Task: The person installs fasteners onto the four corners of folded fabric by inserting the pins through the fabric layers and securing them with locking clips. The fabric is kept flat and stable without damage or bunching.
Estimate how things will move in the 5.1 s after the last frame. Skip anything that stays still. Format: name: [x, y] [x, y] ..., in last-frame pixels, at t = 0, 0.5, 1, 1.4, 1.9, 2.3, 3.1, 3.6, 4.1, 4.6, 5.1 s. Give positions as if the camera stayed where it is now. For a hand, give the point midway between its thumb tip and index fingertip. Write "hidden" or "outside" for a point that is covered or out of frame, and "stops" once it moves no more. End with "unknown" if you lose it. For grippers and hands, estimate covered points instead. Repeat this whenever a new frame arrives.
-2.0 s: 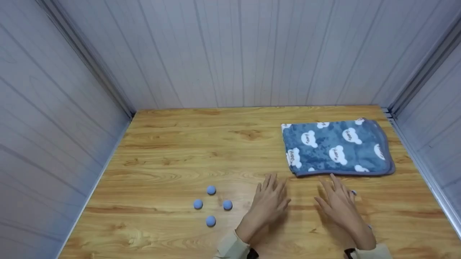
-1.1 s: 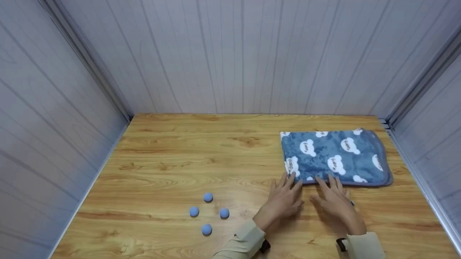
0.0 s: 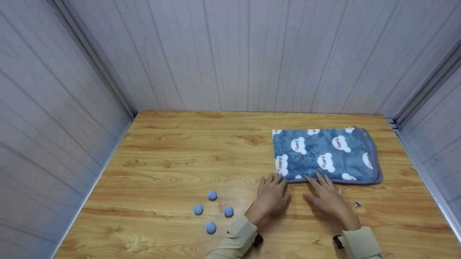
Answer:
folded blue fleece fabric with white bears: [326, 155] [314, 156] [300, 158] [301, 158] [301, 158] [301, 158] [302, 160] [304, 166] [306, 171] [307, 174] [308, 176]
left hand: [287, 186] [273, 185] [258, 186] [257, 186] [269, 186] [271, 186] [271, 190] [273, 197] [273, 203] [273, 206] [273, 209]
right hand: [302, 183] [301, 182] [306, 182] [308, 182] [307, 183] [308, 183] [311, 188] [313, 196] [315, 201] [316, 204] [317, 207]

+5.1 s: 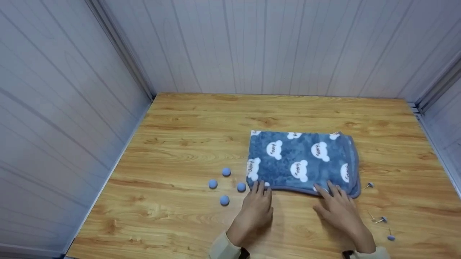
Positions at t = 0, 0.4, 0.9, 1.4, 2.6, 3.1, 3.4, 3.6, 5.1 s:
left hand: [268, 194] [267, 197] [267, 200] [268, 206] [319, 215] [328, 214] [330, 212] [330, 209] [336, 205]
right hand: [312, 193] [312, 196] [313, 199] [315, 202] [355, 183] [358, 187] [359, 187] [358, 188] [366, 197]

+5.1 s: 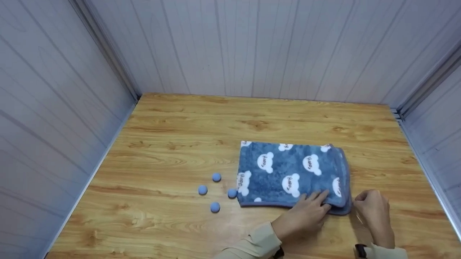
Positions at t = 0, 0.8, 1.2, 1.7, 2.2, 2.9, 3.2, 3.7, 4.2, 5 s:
fastener pin with blue head: hidden [355, 196] [345, 189] [340, 187] [336, 185] hidden hidden hidden hidden hidden
left hand: [326, 211] [325, 189] [322, 185] [322, 182] [323, 182] [328, 186] [328, 191] [329, 197] [312, 196] [282, 187]
right hand: [355, 202] [349, 191] [344, 187] [339, 184] [334, 181] [332, 180] [334, 177] [334, 185] stops

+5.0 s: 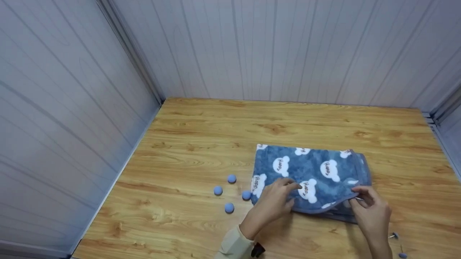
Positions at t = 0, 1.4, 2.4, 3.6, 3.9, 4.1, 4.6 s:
round blue locking clip: [246, 195] hidden hidden [257, 185] [266, 184] [271, 185] [277, 186]
left hand: [295, 192] [255, 188] [246, 195] [258, 183] [266, 184] [271, 184] [277, 184]

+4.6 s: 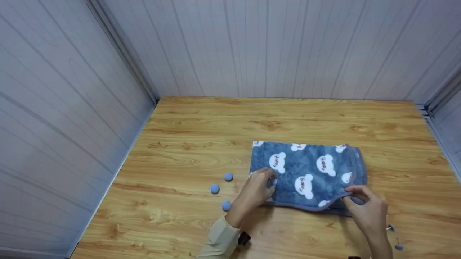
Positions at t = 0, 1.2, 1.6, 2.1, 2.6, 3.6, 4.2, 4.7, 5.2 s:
round blue locking clip: [273, 182] [299, 185] [303, 185] [311, 184] [317, 184] [326, 187] [330, 187] hidden hidden
left hand: [273, 181] [301, 183] [305, 183] [312, 183] [319, 183] [329, 186] [330, 187] [342, 193] [335, 190]

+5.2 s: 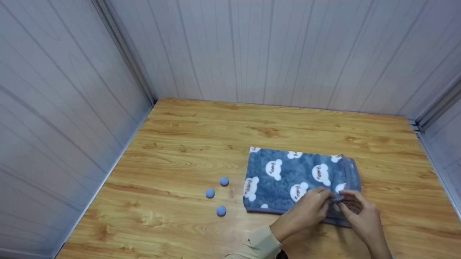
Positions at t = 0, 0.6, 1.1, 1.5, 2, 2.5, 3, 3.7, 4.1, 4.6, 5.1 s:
fastener pin with blue head: hidden hidden [305, 167] [289, 157] [282, 156] stops
left hand: [330, 199] [324, 193] [301, 171] [283, 162] [276, 160] [274, 166] [277, 164] [305, 182] [312, 187] [319, 193] [322, 198]
right hand: [337, 195] [338, 185] [323, 164] [309, 158] [307, 162] [305, 172] [310, 174] [324, 178] [335, 181] [346, 188] [355, 197]

